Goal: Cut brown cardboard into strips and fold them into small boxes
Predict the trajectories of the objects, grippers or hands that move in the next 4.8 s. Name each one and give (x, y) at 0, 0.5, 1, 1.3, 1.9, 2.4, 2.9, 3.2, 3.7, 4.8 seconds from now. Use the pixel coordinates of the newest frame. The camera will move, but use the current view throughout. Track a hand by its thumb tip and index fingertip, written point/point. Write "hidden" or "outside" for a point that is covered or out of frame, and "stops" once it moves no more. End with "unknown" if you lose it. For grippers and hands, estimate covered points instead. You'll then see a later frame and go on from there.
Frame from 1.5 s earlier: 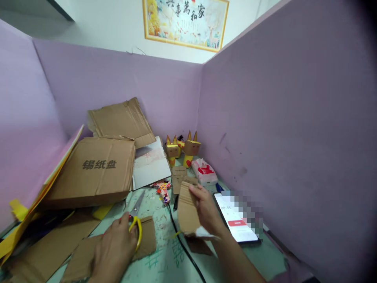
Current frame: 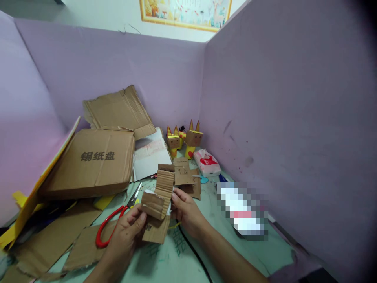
cardboard strip with white label: (159, 222) (175, 199) (164, 213) (162, 216) (150, 229) (166, 215) (163, 211) (165, 213) (159, 218) (160, 215)
curved plain cardboard strip: (159, 197) (138, 194) (148, 221) (157, 215) (157, 210) (163, 198) (160, 194) (160, 195) (158, 201) (160, 198)
left hand: (150, 211)/(155, 202) (127, 205)/(128, 197) (143, 213)/(143, 202) (151, 208)/(151, 197) (157, 202)/(148, 195) (155, 217)/(153, 190) unknown
right hand: (170, 194)/(163, 190) (178, 188)/(173, 186) (170, 200)/(165, 198) (169, 200)/(165, 200) (170, 194)/(163, 200) (172, 196)/(170, 192) (173, 195)/(172, 193) (171, 198)/(170, 195) (170, 200)/(168, 197) (167, 210)/(163, 187)

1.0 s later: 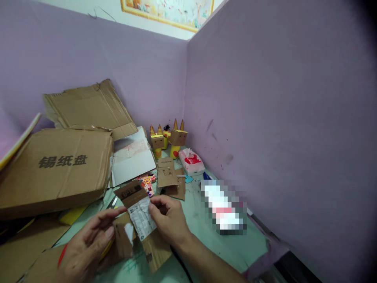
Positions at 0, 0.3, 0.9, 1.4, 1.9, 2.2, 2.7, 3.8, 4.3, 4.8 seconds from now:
cardboard strip with white label: (143, 222) (140, 225) (126, 243) (145, 223) (142, 220) (144, 222) (137, 227) (139, 224) (144, 220) (143, 218)
curved plain cardboard strip: (123, 234) (134, 225) (135, 219) (142, 204) (138, 201) (139, 202) (137, 208) (139, 204) (144, 199) (143, 200)
left hand: (116, 226)/(118, 212) (126, 218)/(129, 205) (134, 210)/(125, 203) (132, 228)/(132, 196) unknown
right hand: (150, 206)/(145, 204) (148, 206)/(144, 206) (149, 200)/(142, 207) (151, 202)/(150, 197) (153, 201)/(153, 198) (150, 204)/(150, 200) (149, 206)/(148, 203) (146, 217)/(143, 192) (151, 213)/(146, 193) (151, 214)/(148, 190)

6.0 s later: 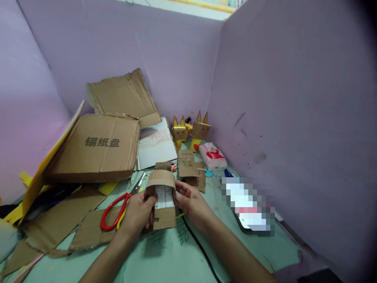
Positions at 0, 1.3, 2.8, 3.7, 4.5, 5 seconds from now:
cardboard strip with white label: (164, 198) (168, 207) (178, 191) (167, 200) (164, 217) (169, 214)
curved plain cardboard strip: (161, 179) (166, 188) (109, 168) hidden hidden hidden
left hand: (159, 196)/(157, 203) (156, 204)/(157, 211) (129, 189)/(126, 204) (165, 189)/(164, 191) (133, 177)/(135, 177) unknown
right hand: (174, 196)/(172, 181) (175, 190)/(177, 187) (181, 191)/(185, 178) (170, 199)/(167, 182) (173, 214)/(159, 195) (174, 212)/(168, 191)

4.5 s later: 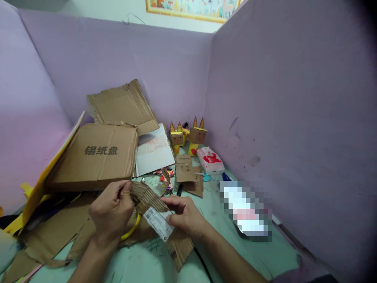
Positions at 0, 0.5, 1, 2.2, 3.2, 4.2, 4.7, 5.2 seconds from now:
cardboard strip with white label: (160, 223) (165, 220) (180, 200) (166, 215) (173, 208) (160, 215) (166, 218) (174, 205)
curved plain cardboard strip: hidden hidden hidden (163, 200) (171, 190) (155, 196) (161, 198) (170, 189)
right hand: (169, 220)/(155, 201) (170, 219)/(163, 197) (183, 192)/(182, 187) (180, 193)/(170, 191) (178, 191)/(174, 185) (169, 201)/(163, 189) (168, 205)/(170, 197) (177, 194)/(180, 189)

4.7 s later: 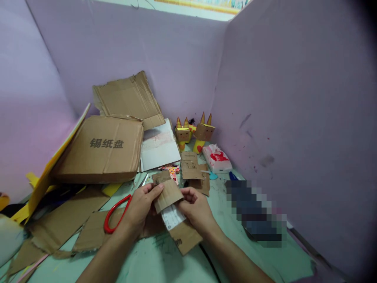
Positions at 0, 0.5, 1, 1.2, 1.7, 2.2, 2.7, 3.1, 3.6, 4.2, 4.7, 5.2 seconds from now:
cardboard strip with white label: (173, 215) (182, 203) (179, 200) (179, 205) (178, 250) (179, 236) (180, 239) (182, 240) (184, 247) stops
curved plain cardboard strip: (168, 195) (177, 185) (176, 180) (177, 184) (174, 221) (178, 208) (176, 213) (179, 212) (185, 218) (184, 219) (184, 222) (183, 224)
left hand: (165, 186)/(164, 190) (173, 208)/(172, 181) (171, 200)/(171, 179) (171, 198)/(171, 181) (171, 233)/(175, 226) (169, 223)/(173, 216) (168, 229)/(170, 209) (173, 232)/(172, 212) (177, 235)/(175, 224) (172, 243)/(181, 232) (172, 250)/(182, 221) (173, 257)/(181, 223)
right hand: (175, 202)/(177, 194) (184, 192)/(187, 187) (183, 190)/(187, 186) (182, 192)/(187, 189) (185, 228)/(186, 227) (188, 223)/(187, 220) (188, 225)/(188, 221) (192, 226)/(190, 221) (194, 238)/(191, 232) (199, 237)/(197, 230) (197, 248)/(199, 249) (197, 247)/(199, 252)

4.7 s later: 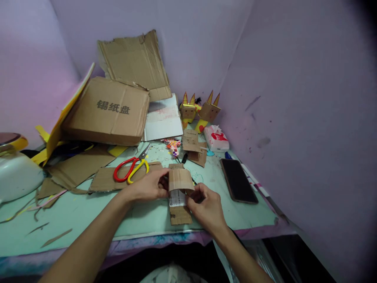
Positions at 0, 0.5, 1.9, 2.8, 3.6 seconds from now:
left hand: (170, 196)/(180, 179) (170, 201)/(179, 180) (181, 177)/(173, 163) (182, 178)/(173, 164) (180, 174)/(175, 164)
right hand: (189, 199)/(191, 199) (189, 198)/(191, 201) (188, 197)/(185, 194) (190, 223)/(185, 212) (187, 193)/(185, 184)

